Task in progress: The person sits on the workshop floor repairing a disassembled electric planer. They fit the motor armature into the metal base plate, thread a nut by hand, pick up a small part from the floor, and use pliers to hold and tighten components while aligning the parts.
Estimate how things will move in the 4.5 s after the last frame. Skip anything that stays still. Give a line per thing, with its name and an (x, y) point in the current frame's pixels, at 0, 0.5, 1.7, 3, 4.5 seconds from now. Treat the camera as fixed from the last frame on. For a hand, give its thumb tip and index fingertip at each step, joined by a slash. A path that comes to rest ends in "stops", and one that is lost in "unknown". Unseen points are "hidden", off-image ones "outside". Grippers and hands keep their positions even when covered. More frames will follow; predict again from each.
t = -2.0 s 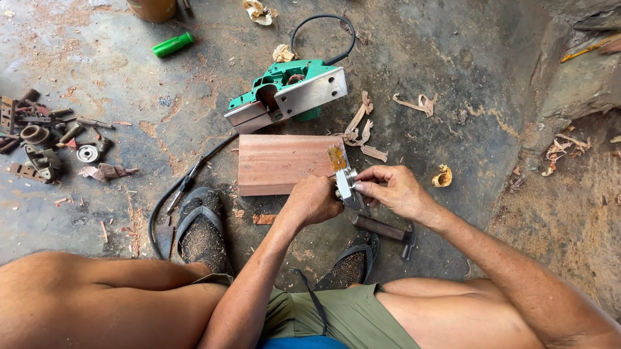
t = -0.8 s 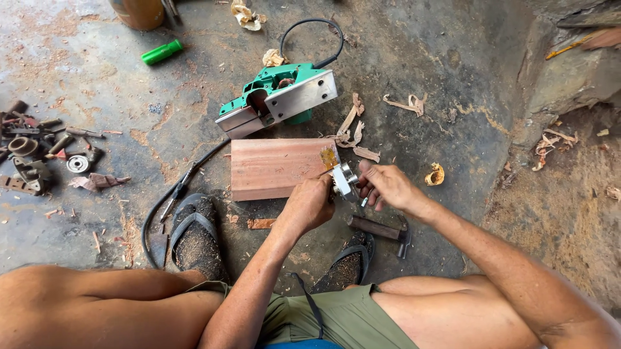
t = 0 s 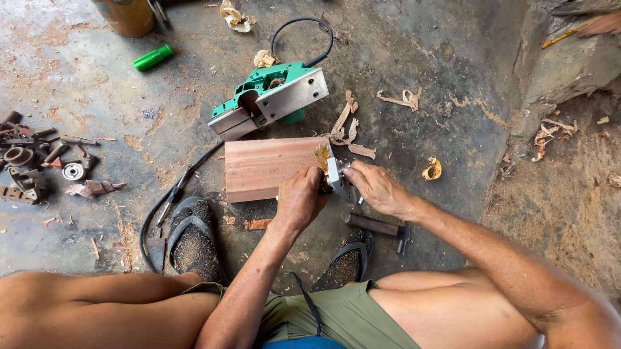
grey metal plate with motor armature: (334, 174) (335, 174) (346, 179) (346, 179) (351, 188)
left hand: (326, 189)/(315, 181) (327, 190)/(316, 181) (336, 201)/(329, 186) (336, 203)/(332, 187) (347, 208)/(346, 199)
right hand: (348, 170)/(355, 179) (346, 165)/(348, 177) (358, 170)/(355, 172) (367, 170)/(361, 165) (360, 173)/(362, 187)

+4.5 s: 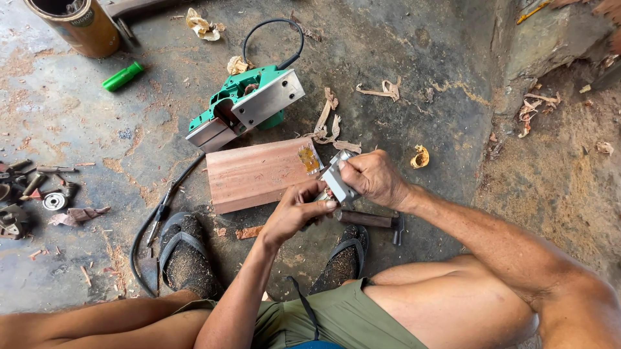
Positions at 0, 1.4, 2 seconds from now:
left hand: (334, 205)/(333, 196) (325, 189)/(310, 185) (330, 200)/(320, 191)
right hand: (341, 169)/(347, 182) (330, 150)/(332, 160) (328, 160)/(323, 171)

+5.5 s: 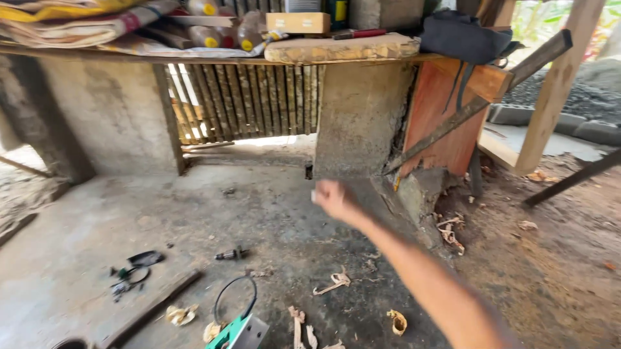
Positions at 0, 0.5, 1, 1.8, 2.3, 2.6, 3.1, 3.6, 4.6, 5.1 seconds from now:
red-handled pliers: (357, 34) (365, 18) (331, 149) outside outside outside outside outside outside outside
right hand: (314, 196)/(322, 197) outside (341, 103)/(339, 94) outside outside outside outside outside outside outside

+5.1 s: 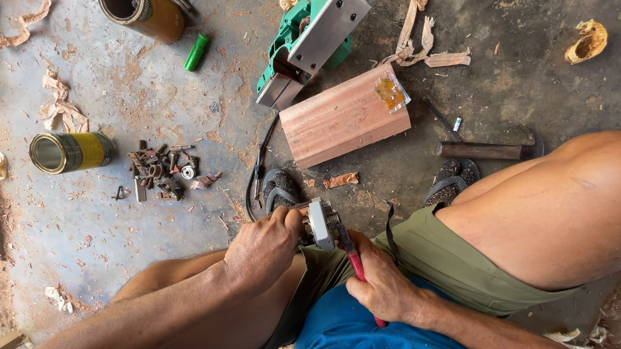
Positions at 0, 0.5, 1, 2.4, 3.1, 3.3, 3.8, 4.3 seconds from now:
grey metal plate with motor armature: (319, 224) (319, 225) (318, 227) (296, 172) (295, 144) (360, 91) (417, 120) (432, 120)
red-handled pliers: (355, 261) (356, 263) (355, 264) (343, 129) (359, 168) stops
left hand: (286, 239)/(292, 217) (287, 245)/(290, 223) (285, 250)/(298, 224) (291, 215)/(301, 193) (295, 141)/(305, 98) (362, 56)/(371, 16) (430, 106)/(431, 67) (434, 123)/(443, 82)
right hand: (354, 279)/(342, 235) (355, 279)/(340, 235) (355, 280)/(342, 238) (338, 145)/(352, 114) (306, 208)/(297, 102) (346, 129)/(377, 48) (409, 145)/(445, 75) (431, 132)/(458, 78)

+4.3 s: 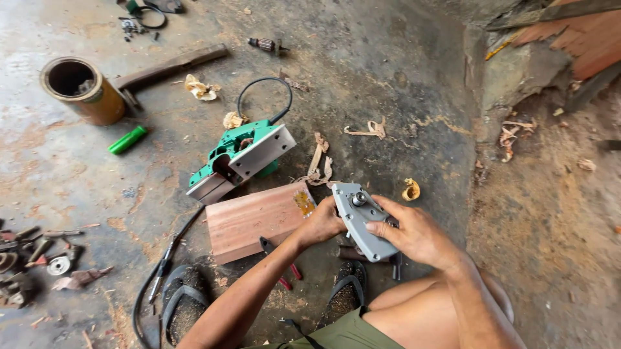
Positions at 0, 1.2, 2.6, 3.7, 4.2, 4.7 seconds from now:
grey metal plate with motor armature: (362, 221) (380, 205) (385, 204) (406, 192) (402, 193) (395, 207)
left hand: (360, 224)/(361, 199) (375, 224)/(376, 211) (364, 203)/(374, 215) (365, 205)/(372, 201) (375, 211)/(373, 203) (394, 231)/(383, 212)
right hand: (371, 227)/(377, 197) (396, 195)/(386, 191) (404, 194)/(391, 189) (426, 186)/(412, 179) (421, 187)/(407, 179) (410, 189)/(396, 184)

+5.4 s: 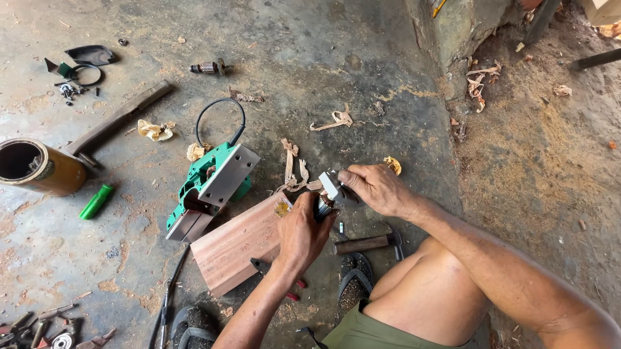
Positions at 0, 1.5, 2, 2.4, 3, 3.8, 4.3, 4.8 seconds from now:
grey metal plate with motor armature: (329, 189) (216, 267) (220, 264) (227, 274) (244, 290) (266, 308) (273, 313) (275, 307)
red-handled pliers: (276, 277) (272, 269) (259, 287) (255, 284) (281, 314) (293, 320) (304, 326) (305, 323)
left hand: (335, 215)/(319, 200) (208, 288)/(204, 266) (217, 291)/(220, 278) (224, 302)/(230, 290) (237, 321)/(232, 321) (261, 342)/(270, 323) outside/(282, 321) (271, 342)/(281, 311)
right hand: (342, 176)/(354, 187) (270, 284)/(276, 266) (268, 309)/(253, 286) (271, 311)/(263, 262) outside/(288, 300) outside/(291, 308) outside/(292, 315) outside/(291, 319)

